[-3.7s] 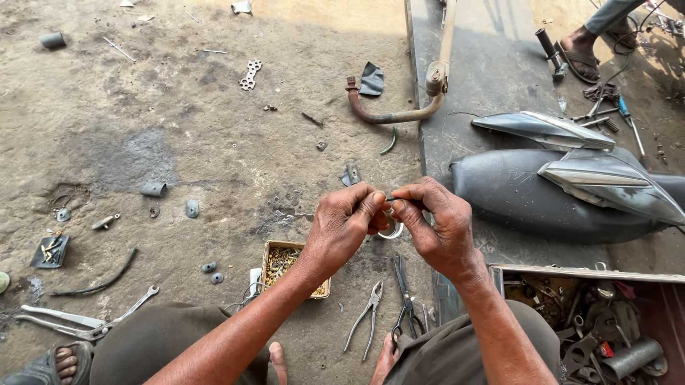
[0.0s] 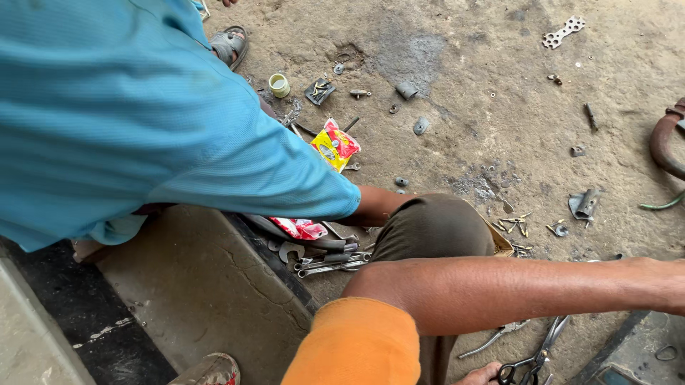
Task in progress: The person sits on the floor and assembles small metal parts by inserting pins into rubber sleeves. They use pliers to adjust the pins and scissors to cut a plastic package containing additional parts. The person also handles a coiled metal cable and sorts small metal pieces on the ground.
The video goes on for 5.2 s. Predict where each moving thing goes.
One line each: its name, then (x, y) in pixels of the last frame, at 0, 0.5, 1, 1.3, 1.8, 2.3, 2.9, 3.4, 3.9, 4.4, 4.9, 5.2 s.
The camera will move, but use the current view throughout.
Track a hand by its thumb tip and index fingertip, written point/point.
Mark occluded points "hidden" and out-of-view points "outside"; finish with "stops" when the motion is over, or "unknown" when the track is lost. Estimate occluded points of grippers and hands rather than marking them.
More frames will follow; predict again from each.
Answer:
small brass pin: hidden hidden (672, 371) (666, 378) (646, 383) (630, 368) (674, 352) outside outside outside hidden hidden
left hand: (635, 300)/(630, 300) (637, 335)/(633, 334) (664, 361)/(663, 356) (653, 369)/(645, 368) (632, 371)/(636, 372) (607, 361)/(622, 361) (616, 360)/(620, 340) (681, 339)/(672, 330) outside outside outside outside

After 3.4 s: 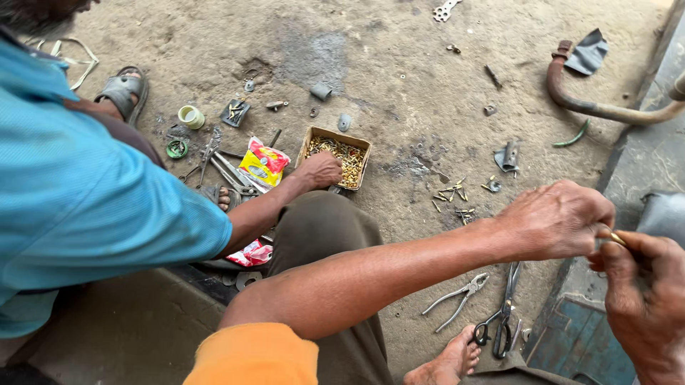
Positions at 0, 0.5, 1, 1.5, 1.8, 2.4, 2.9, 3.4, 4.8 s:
thin black rubber sleeve: hidden hidden hidden hidden hidden hidden hidden (580, 269) (611, 240)
small brass pin: (615, 237) (648, 245) (657, 246) hidden hidden hidden (577, 193) (586, 196) hidden
left hand: (590, 248)/(583, 242) (637, 249)/(632, 235) (645, 244)/(637, 235) (625, 260)/(622, 258) (630, 262)/(628, 250) (599, 233)/(607, 240) (580, 199)/(586, 192) (591, 211)/(598, 196) (593, 229)/(586, 236)
right hand: (612, 247)/(618, 247) (654, 248)/(643, 247) (661, 230)/(650, 232) (657, 249)/(647, 250) (650, 258)/(635, 263) (645, 249)/(629, 256) (613, 265)/(614, 267) (597, 249)/(595, 243) (635, 249)/(623, 247)

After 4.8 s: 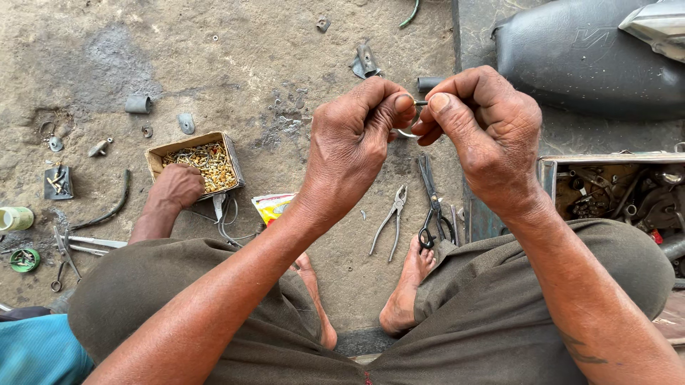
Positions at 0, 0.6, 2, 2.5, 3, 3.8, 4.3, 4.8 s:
steel combination pliers: (393, 216) (393, 216) (393, 216) (393, 216) (422, 193) (566, 81) (467, 100) (452, 115)
thin black rubber sleeve: (421, 103) (426, 84) (450, 40) (459, 27) (440, 9) (398, 38) (383, 80) (390, 92)
left hand: (401, 102)/(403, 110) (413, 77)/(423, 88) (435, 46)/(433, 41) (437, 26)/(444, 24) (423, 7)/(433, 1) (373, 22)/(385, 29) (366, 64)/(370, 77) (379, 80)/(381, 90)
right hand: (440, 100)/(434, 103) (442, 78)/(440, 89) (404, 129)/(405, 129) (391, 199)/(395, 199) unknown

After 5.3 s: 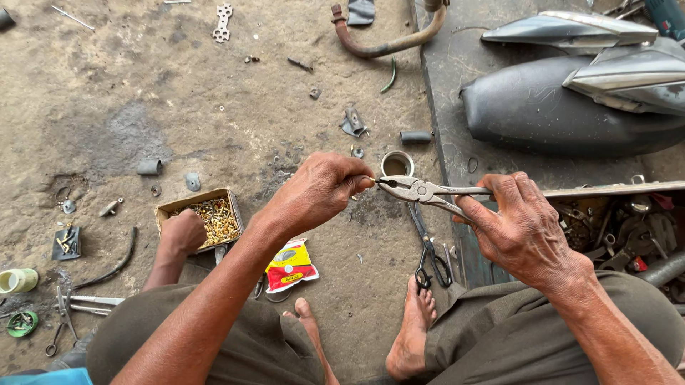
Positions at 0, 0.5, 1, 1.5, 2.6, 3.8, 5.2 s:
steel combination pliers: (432, 194) (430, 211) (430, 216) (431, 213) (432, 207) (435, 209) (363, 286)
thin black rubber sleeve: (382, 182) (385, 201) (387, 205) (388, 200) (385, 196) (395, 198) (426, 137)
small brass pin: hidden (376, 199) (378, 204) (381, 200) hidden hidden (417, 141)
left hand: (370, 182)/(371, 176) (361, 203)/(373, 197) (361, 212)/(373, 202) (363, 207)/(376, 195) (375, 197)/(373, 205) (373, 203)/(381, 199) (409, 135)/(406, 159)
right hand: (463, 217)/(459, 196) (465, 237)/(458, 218) (464, 242)/(461, 225) (463, 239)/(460, 222) (465, 233)/(459, 209) (468, 231)/(464, 212) (430, 144)/(419, 132)

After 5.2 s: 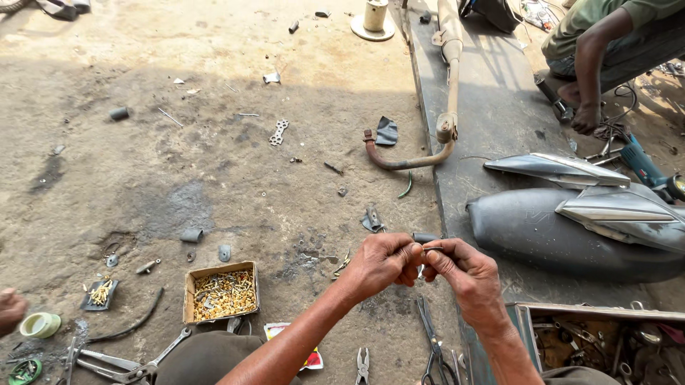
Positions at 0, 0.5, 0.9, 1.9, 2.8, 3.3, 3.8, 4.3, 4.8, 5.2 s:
thin black rubber sleeve: (431, 249) (428, 247) (427, 245) hidden hidden hidden (448, 225) (466, 214) (453, 226) (442, 253)
small brass pin: (424, 251) (428, 248) (431, 245) hidden (440, 248) (446, 254) (453, 246) (460, 238) (467, 230) (449, 254)
left hand: (418, 246)/(415, 264) (420, 244)/(419, 253) (422, 245)/(425, 250) (428, 252)/(432, 249) (431, 254)/(437, 249) (437, 255)/(442, 257) (435, 235)/(440, 228) (456, 227)/(465, 216) (434, 232)/(433, 201) (438, 261)/(437, 248)
right hand: (434, 255)/(426, 244) (442, 249)/(433, 245) (442, 247)/(436, 243) (441, 250)/(437, 249) (452, 250)/(448, 252) (453, 255)/(453, 257) (455, 239)/(448, 230) (474, 224)/(468, 222) (472, 238)/(473, 228) (454, 259)/(458, 250)

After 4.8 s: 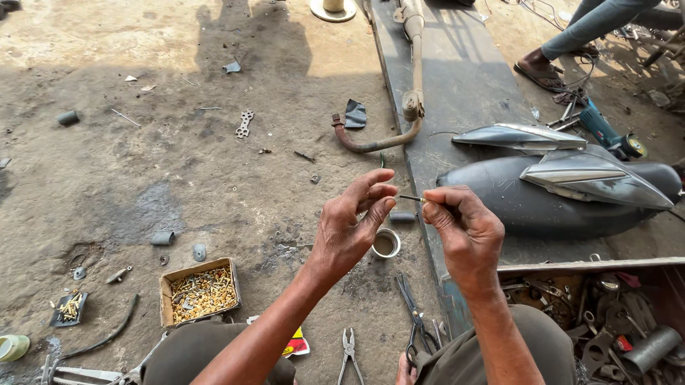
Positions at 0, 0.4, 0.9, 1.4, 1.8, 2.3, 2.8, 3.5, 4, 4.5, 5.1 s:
thin black rubber sleeve: (409, 197) (401, 225) (398, 239) hidden hidden hidden hidden hidden hidden hidden hidden
small brass pin: (423, 200) (408, 225) (407, 240) (406, 270) (401, 265) hidden hidden hidden hidden hidden hidden
left hand: (391, 205)/(389, 174) (398, 232)/(397, 220) (397, 243)/(397, 234) (400, 272)/(400, 265) (394, 270)/(398, 262) (398, 268)/(400, 248) (382, 221)/(382, 210) (428, 214)/(412, 194) unknown
right hand: (428, 207)/(428, 198) (412, 228)/(415, 219) (412, 246)/(417, 235) (413, 274)/(413, 264) (408, 269)/(409, 262) (414, 252)/(414, 261) (406, 215)/(409, 228) (417, 219)/(418, 228) (403, 211)/(404, 218) (400, 213)/(400, 218) (346, 275)/(344, 274)

